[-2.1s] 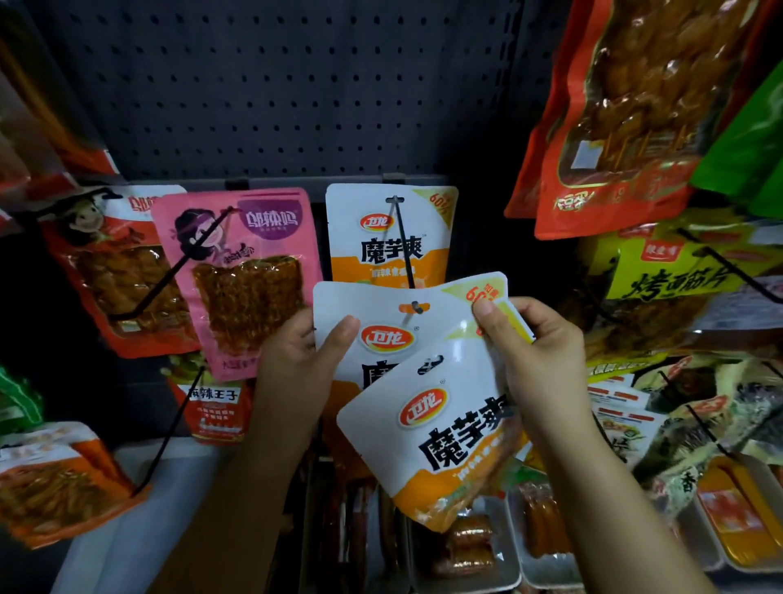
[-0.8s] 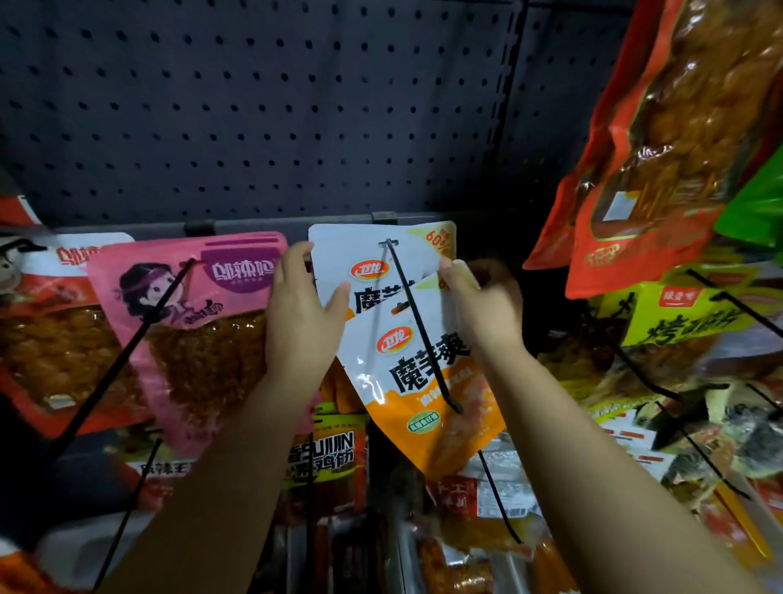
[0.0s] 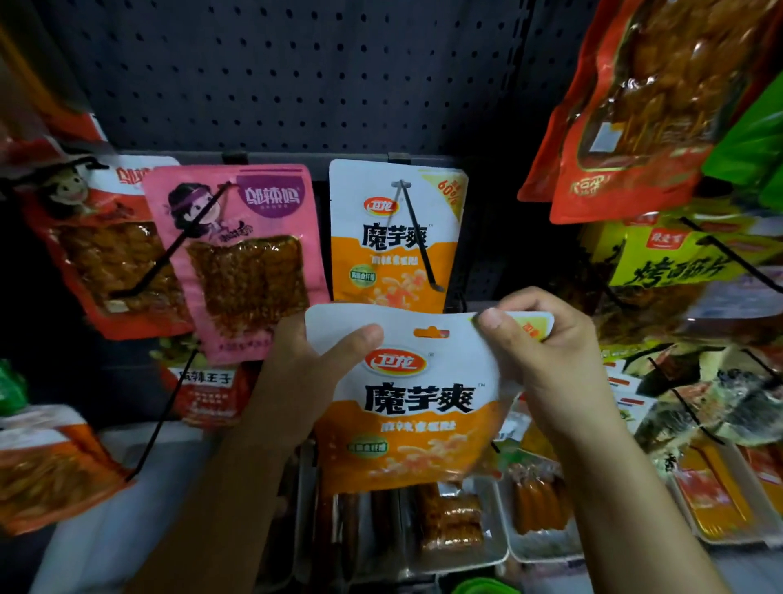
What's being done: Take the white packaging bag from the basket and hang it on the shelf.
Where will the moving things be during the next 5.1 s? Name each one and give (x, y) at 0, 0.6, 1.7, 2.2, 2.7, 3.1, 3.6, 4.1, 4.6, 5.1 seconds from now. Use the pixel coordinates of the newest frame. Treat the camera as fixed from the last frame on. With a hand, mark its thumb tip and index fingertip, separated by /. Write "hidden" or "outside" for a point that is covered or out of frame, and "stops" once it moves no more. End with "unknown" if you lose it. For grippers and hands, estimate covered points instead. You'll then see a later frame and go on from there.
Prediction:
white and orange snack bag: (414, 398) (418, 378) (392, 259) (391, 252) (392, 235) stops
left hand: (373, 327)/(380, 308) (378, 292)/(384, 284) (354, 196)/(329, 216) (344, 256)/(335, 247) (365, 289)/(364, 275) (571, 561)/(584, 554) outside outside outside outside
right hand: (470, 315)/(486, 326) (479, 267)/(489, 291) (438, 199)/(452, 225) (427, 289)/(446, 295) (462, 333)/(467, 330) (637, 579)/(638, 579) outside outside outside outside

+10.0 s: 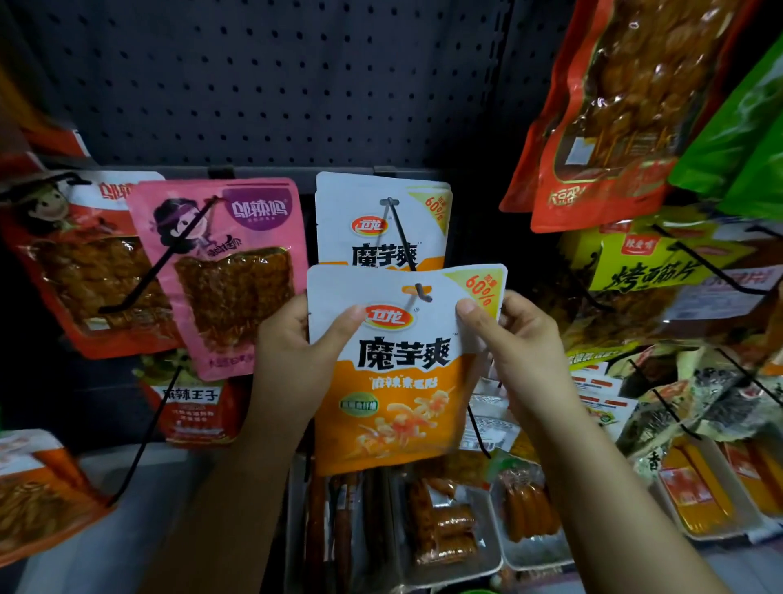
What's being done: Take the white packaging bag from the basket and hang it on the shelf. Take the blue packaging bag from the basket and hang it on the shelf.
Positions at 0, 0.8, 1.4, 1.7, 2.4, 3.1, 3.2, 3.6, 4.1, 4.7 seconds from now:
white and orange snack bag: (398, 365) (376, 275) (379, 277) (372, 255) stops
blue snack bag: hidden hidden hidden hidden outside outside outside outside outside (529, 498)
blue snack bag: hidden hidden hidden outside outside outside outside outside outside (600, 534)
left hand: (360, 306)/(361, 293) (336, 216)/(318, 225) (332, 313)/(320, 314) (349, 349)/(329, 338) outside outside outside outside outside (540, 460)/(498, 407)
right hand: (461, 302)/(459, 301) (425, 228)/(435, 239) (412, 325)/(432, 339) (455, 370)/(465, 364) outside outside outside outside outside (708, 547)/(696, 495)

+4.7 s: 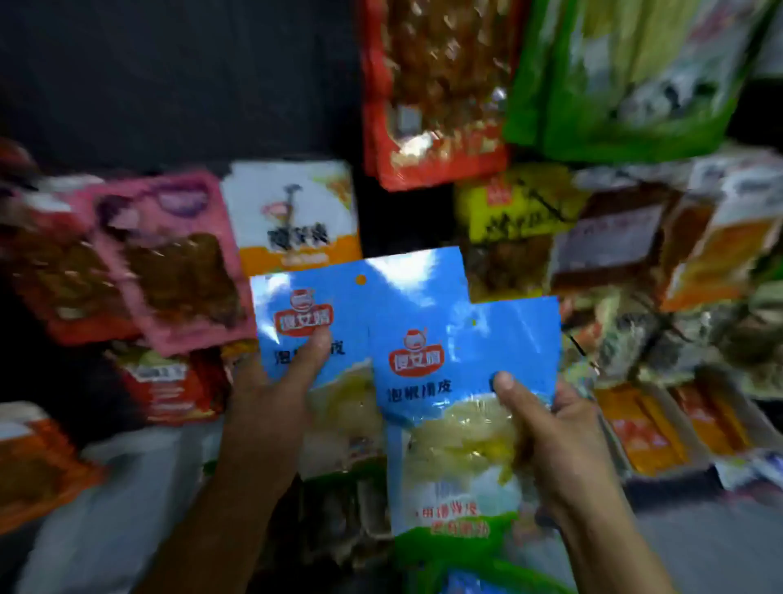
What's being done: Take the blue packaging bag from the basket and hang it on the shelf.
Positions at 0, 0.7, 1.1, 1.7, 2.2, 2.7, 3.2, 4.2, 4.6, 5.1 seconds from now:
blue snack bag: (343, 374) outside outside outside outside (6, 20) outside hidden hidden hidden
blue snack bag: (462, 429) (23, 102) outside outside (62, 66) (100, 59) (27, 29) outside outside outside
left hand: (334, 338)/(324, 313) outside outside outside outside outside outside outside outside outside
right hand: (479, 397)/(485, 367) outside outside outside outside outside/(122, 4) outside outside outside outside

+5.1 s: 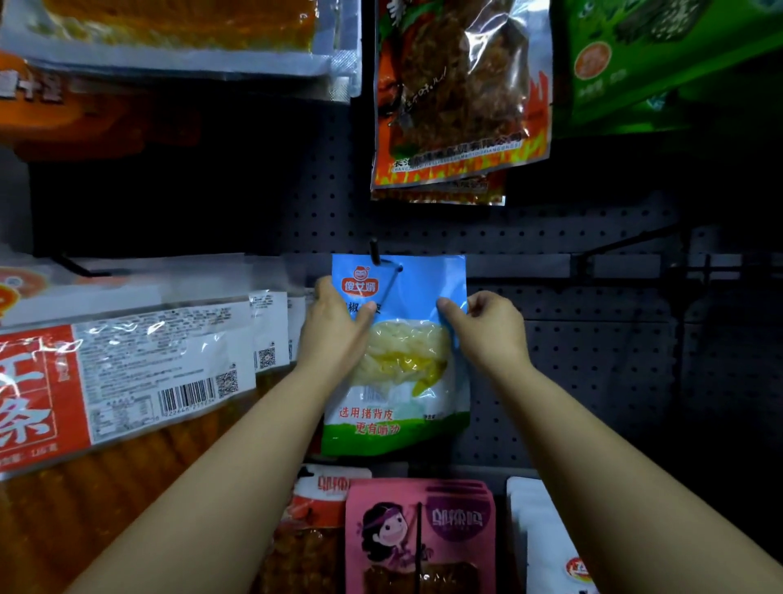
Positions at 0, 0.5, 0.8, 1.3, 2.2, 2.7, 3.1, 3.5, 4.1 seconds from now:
blue snack bag: (398, 353) (397, 344) (409, 343) (394, 335) stops
left hand: (369, 295)/(343, 283) (372, 305)/(348, 299) (379, 342)/(350, 310) (504, 491)/(496, 458) unknown
right hand: (443, 296)/(468, 320) (436, 309)/(456, 332) (440, 371)/(459, 381) (552, 508)/(566, 508) unknown

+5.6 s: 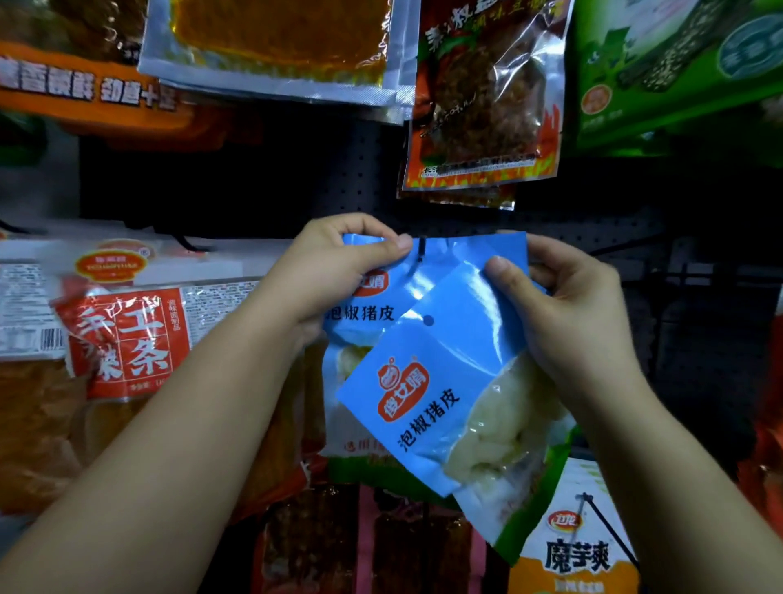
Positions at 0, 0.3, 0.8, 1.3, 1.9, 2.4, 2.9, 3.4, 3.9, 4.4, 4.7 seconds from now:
blue snack bag: (373, 331) (399, 329) (406, 315) (413, 310) (407, 259) (407, 259) (407, 259) hidden hidden hidden hidden
blue snack bag: (465, 398) (461, 442) (457, 402) (473, 385) (443, 390) (426, 351) (425, 399) (424, 380) (425, 362) (425, 380) (408, 354)
left hand: (422, 240)/(401, 249) (394, 285)/(368, 262) (398, 280)/(370, 270) (406, 283)/(364, 272) (396, 268)/(385, 285) (389, 209)/(374, 227) (390, 277)/(372, 283) (378, 229)/(368, 212) (442, 212)/(443, 202) (414, 242)/(409, 219) (385, 290)/(360, 253)
right hand: (490, 254)/(487, 241) (473, 315)/(480, 329) (467, 302)/(472, 308) (501, 287)/(504, 276) (480, 266)/(471, 279) (472, 218)/(463, 237) (458, 278)/(455, 287) (464, 250)/(460, 255) (485, 220)/(478, 223) (469, 247)/(463, 257) (462, 261)/(456, 267)

